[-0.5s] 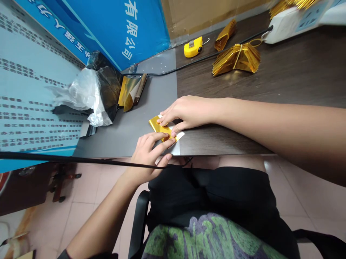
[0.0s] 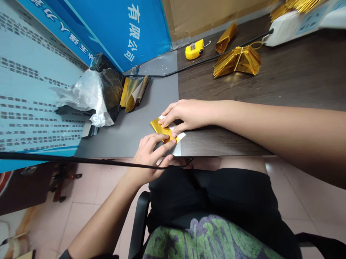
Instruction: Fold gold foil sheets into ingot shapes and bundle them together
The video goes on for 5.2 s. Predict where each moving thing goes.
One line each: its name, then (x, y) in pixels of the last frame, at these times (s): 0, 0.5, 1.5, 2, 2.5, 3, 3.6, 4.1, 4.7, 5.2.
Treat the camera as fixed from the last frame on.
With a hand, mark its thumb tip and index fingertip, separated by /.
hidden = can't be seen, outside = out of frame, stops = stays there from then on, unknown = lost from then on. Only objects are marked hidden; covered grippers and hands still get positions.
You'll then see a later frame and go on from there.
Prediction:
gold foil sheet with white backing: (166, 131) (165, 131) (167, 133) (167, 133) (165, 134) (168, 134) (171, 136) (166, 143) (166, 144) (161, 144)
left hand: (169, 156)/(175, 142) (170, 154)/(175, 143) (168, 152)/(162, 135) (179, 182)/(185, 173) (163, 164)/(169, 149) (157, 147)/(157, 128) (165, 156)/(162, 137) (158, 157)/(166, 153) (155, 144)/(156, 143) (158, 154)/(159, 153)

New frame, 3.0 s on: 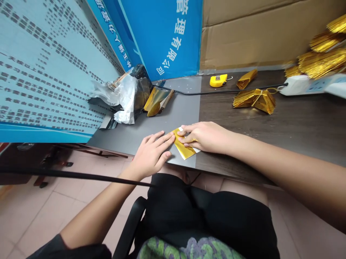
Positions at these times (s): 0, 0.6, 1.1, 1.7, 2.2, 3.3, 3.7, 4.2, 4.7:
gold foil sheet with white backing: (184, 145) (188, 147) (183, 152) (183, 153) (178, 152) (178, 149) stops
left hand: (173, 153)/(176, 137) (179, 164)/(178, 146) (174, 164)/(181, 162) (174, 150)/(174, 150) (174, 160)/(173, 160) (171, 162)/(171, 161) (170, 164)/(173, 160) (169, 166)/(173, 158) (168, 165)/(171, 161)
right hand: (186, 144)/(180, 145) (191, 142)/(181, 147) (189, 163)/(184, 158) (180, 158)/(183, 155) (180, 158)/(184, 158) (179, 152)/(187, 156) (179, 150)/(187, 157) stops

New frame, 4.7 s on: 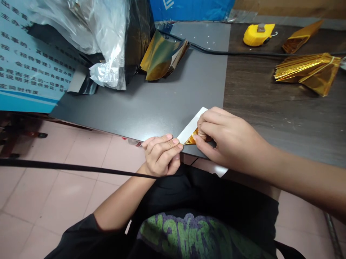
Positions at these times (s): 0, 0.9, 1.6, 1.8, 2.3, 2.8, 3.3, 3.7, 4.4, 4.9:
left hand: (177, 152)/(182, 148) (184, 155)/(185, 145) (189, 138)/(184, 142) (187, 136)/(183, 142) (188, 139)/(180, 144) (185, 138)/(178, 146) (185, 137)/(178, 146) (186, 138)/(178, 146) (184, 140)/(172, 148) (181, 149)/(181, 144)
right hand: (197, 133)/(206, 145) (195, 135)/(202, 140) (196, 135)/(200, 140) (198, 137)/(205, 144) (198, 135)/(207, 145) (199, 133)/(206, 145) (199, 133)/(209, 141) (198, 134)/(200, 136) (199, 136)/(196, 140) (198, 135)/(197, 142)

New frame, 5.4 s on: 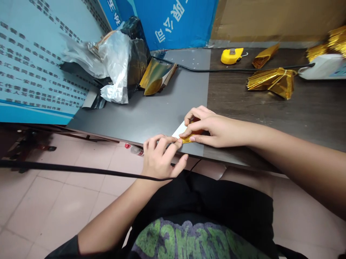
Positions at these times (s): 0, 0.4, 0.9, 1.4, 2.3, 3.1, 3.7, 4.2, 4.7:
gold foil sheet with white backing: (185, 134) (186, 132) (187, 132) (184, 131) (184, 132) (184, 135) (183, 138) (184, 141) (184, 141)
left hand: (185, 153)/(180, 144) (189, 155)/(182, 142) (189, 156)/(180, 142) (184, 156)/(180, 142) (169, 154)/(173, 146) (175, 128)/(176, 120) (172, 126)/(169, 126) (174, 134)/(169, 133) (169, 138)/(171, 136)
right hand: (191, 138)/(183, 140) (198, 140)/(185, 139) (200, 137)/(198, 147) (196, 140)/(188, 148) (199, 138)/(184, 149) (194, 140)/(197, 142) (193, 139)/(191, 142) (193, 138)/(178, 142) (196, 137)/(178, 143)

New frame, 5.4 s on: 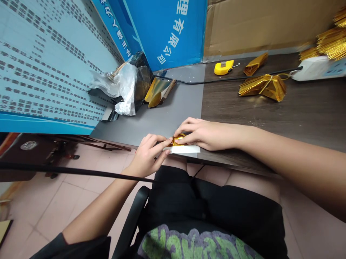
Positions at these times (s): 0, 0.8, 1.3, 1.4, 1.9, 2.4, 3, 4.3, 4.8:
right hand: (186, 142)/(176, 147) (189, 141)/(174, 147) (188, 141)/(173, 147) (188, 141)/(173, 147) (187, 141)/(173, 146) (190, 140)/(173, 145) (192, 140)/(172, 147) (189, 142)/(168, 147) (191, 140)/(177, 150)

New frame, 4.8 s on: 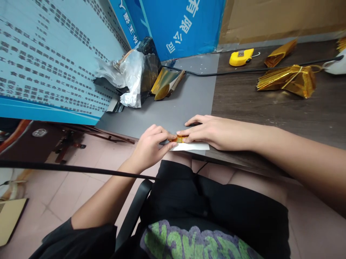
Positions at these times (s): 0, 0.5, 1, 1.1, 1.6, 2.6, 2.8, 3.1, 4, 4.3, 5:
left hand: (176, 142)/(175, 139) (175, 142)/(177, 140) (176, 142)/(177, 142) (176, 142)/(177, 142) (176, 143)/(178, 142) (174, 143)/(176, 143) (170, 145)/(175, 146) (168, 147)/(177, 145) (174, 149)/(172, 141) (170, 147)/(173, 143) (171, 148)/(174, 147)
right hand: (200, 137)/(183, 146) (198, 138)/(189, 147) (196, 138)/(188, 146) (197, 138)/(188, 146) (197, 138)/(188, 146) (198, 137)/(177, 143) (197, 138)/(177, 142) (198, 137)/(178, 142) (197, 138)/(179, 142) (196, 138)/(179, 142) (191, 142)/(177, 144)

